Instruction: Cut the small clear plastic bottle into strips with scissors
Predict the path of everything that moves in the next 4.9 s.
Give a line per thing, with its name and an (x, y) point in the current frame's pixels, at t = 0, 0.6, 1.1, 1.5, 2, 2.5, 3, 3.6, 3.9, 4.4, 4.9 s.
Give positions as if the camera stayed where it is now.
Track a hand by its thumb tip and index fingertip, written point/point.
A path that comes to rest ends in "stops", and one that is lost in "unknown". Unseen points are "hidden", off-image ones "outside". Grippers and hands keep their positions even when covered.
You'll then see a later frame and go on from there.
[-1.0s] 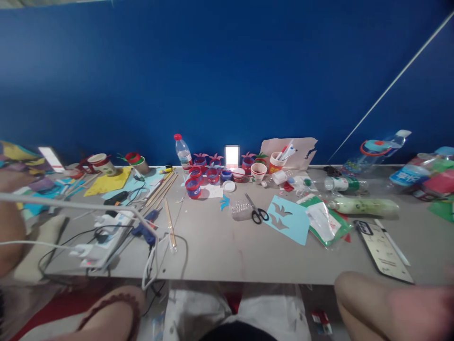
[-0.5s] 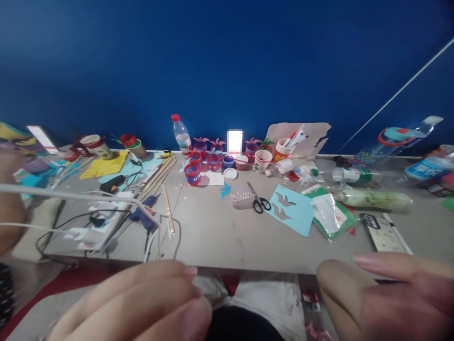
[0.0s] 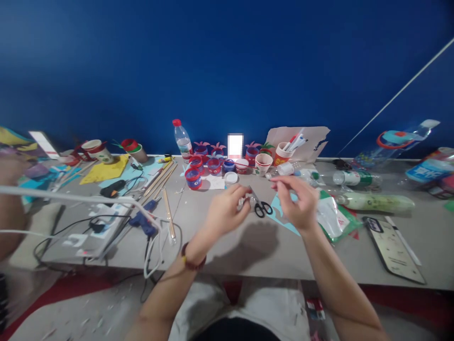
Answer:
small clear plastic bottle section: (245, 201) (239, 200) (232, 195) (229, 192) (225, 189) (226, 189) (226, 193) (230, 196) (228, 196) stops
black-handled scissors: (260, 206) (256, 201) (255, 202) (258, 204) (259, 206) (259, 201) (257, 199) (250, 200) (249, 200) (249, 200) (247, 203)
left hand: (247, 197)/(252, 193) (243, 204)/(241, 188) (235, 200)/(228, 187) (232, 196)/(225, 182) (230, 193)/(218, 178) (229, 193)/(220, 180) (234, 197)/(221, 185) (229, 189)/(232, 185) (227, 188)/(228, 183) (232, 193)/(223, 180) (232, 196)/(222, 182)
right hand: (276, 184)/(268, 182) (259, 196)/(257, 194) (257, 202)/(258, 202) (264, 204)/(265, 206) (266, 209)/(266, 207) (263, 204)/(265, 203) (249, 202)/(254, 202) (244, 201)/(248, 205) (242, 203)/(248, 206) stops

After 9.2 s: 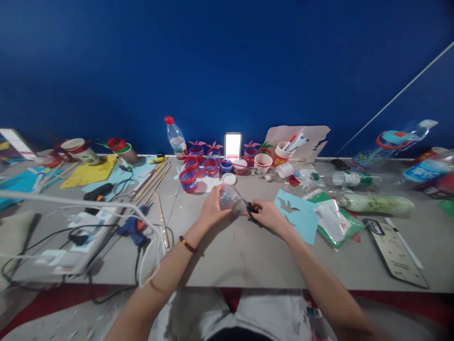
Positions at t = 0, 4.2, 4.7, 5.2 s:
black-handled scissors: (249, 206) (253, 219) (254, 218) (260, 203)
left hand: (233, 206)/(226, 187) (228, 198)/(217, 181) stops
right hand: (244, 212)/(251, 214) (259, 207)/(257, 205) (261, 225)/(263, 224) (254, 207)/(261, 207)

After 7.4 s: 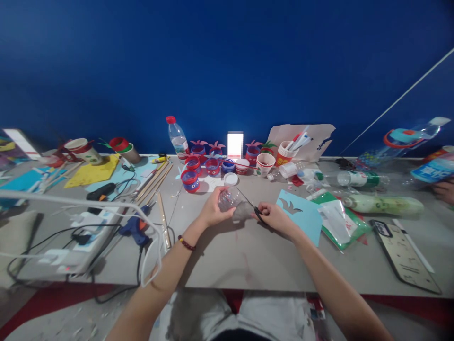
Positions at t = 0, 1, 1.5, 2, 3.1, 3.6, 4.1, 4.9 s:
small clear plastic bottle section: (229, 200) (229, 203) (230, 204) (234, 208) (232, 202) (225, 194) (222, 191) (233, 202)
black-handled scissors: (255, 208) (255, 208) (254, 211) (252, 214) (262, 201) (255, 205) (263, 202) (256, 207)
left hand: (235, 209)/(229, 190) (234, 211)/(230, 193) (235, 214)/(231, 199) (235, 217)/(235, 202) (238, 214)/(233, 194) (233, 200)/(222, 185) (230, 198)/(219, 182) (239, 213)/(232, 194)
right hand: (250, 216)/(261, 217) (251, 217)/(263, 218) (249, 217)/(260, 218) (249, 219)/(259, 222) (256, 201)/(261, 207) (251, 212)/(258, 214) (255, 203)/(263, 209) (250, 212)/(260, 215)

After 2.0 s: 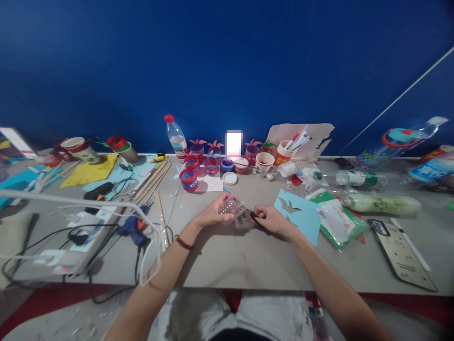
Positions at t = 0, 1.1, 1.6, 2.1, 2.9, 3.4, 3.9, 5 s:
small clear plastic bottle section: (233, 207) (231, 202) (224, 193) (221, 190) (232, 202) (231, 201) (229, 200) (232, 204)
black-handled scissors: (251, 213) (261, 201) (254, 205) (262, 201) (255, 206) stops
left hand: (234, 217)/(234, 201) (237, 213)/(232, 193) (232, 200)/(221, 185) (229, 197)/(218, 182) (238, 213)/(231, 194) (237, 211)/(231, 197) (233, 206)/(229, 196) (232, 205)/(233, 200)
right hand: (248, 218)/(258, 221) (255, 200)/(260, 206) (250, 211)/(257, 213) (254, 203)/(261, 209) (249, 212)/(259, 215) (250, 214)/(260, 217) stops

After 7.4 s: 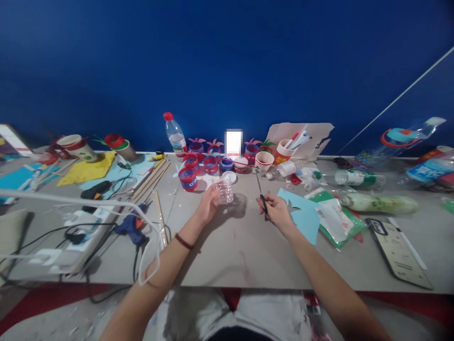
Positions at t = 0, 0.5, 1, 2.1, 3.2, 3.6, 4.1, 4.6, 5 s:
black-handled scissors: (262, 197) (260, 200) (258, 201) (252, 204) (252, 208) (252, 207) (253, 206) (255, 202) (254, 202)
left hand: (220, 189)/(223, 183) (219, 189)/(224, 184) (226, 195)/(223, 180) (229, 197)/(219, 179) (235, 203)/(227, 187) stops
right hand: (255, 199)/(262, 205) (251, 202)/(259, 207) (250, 203)/(258, 208) (246, 211)/(254, 214) (246, 213)/(254, 216) (246, 213)/(257, 217) (248, 211)/(258, 215) (251, 204)/(256, 211) (251, 205)/(253, 213)

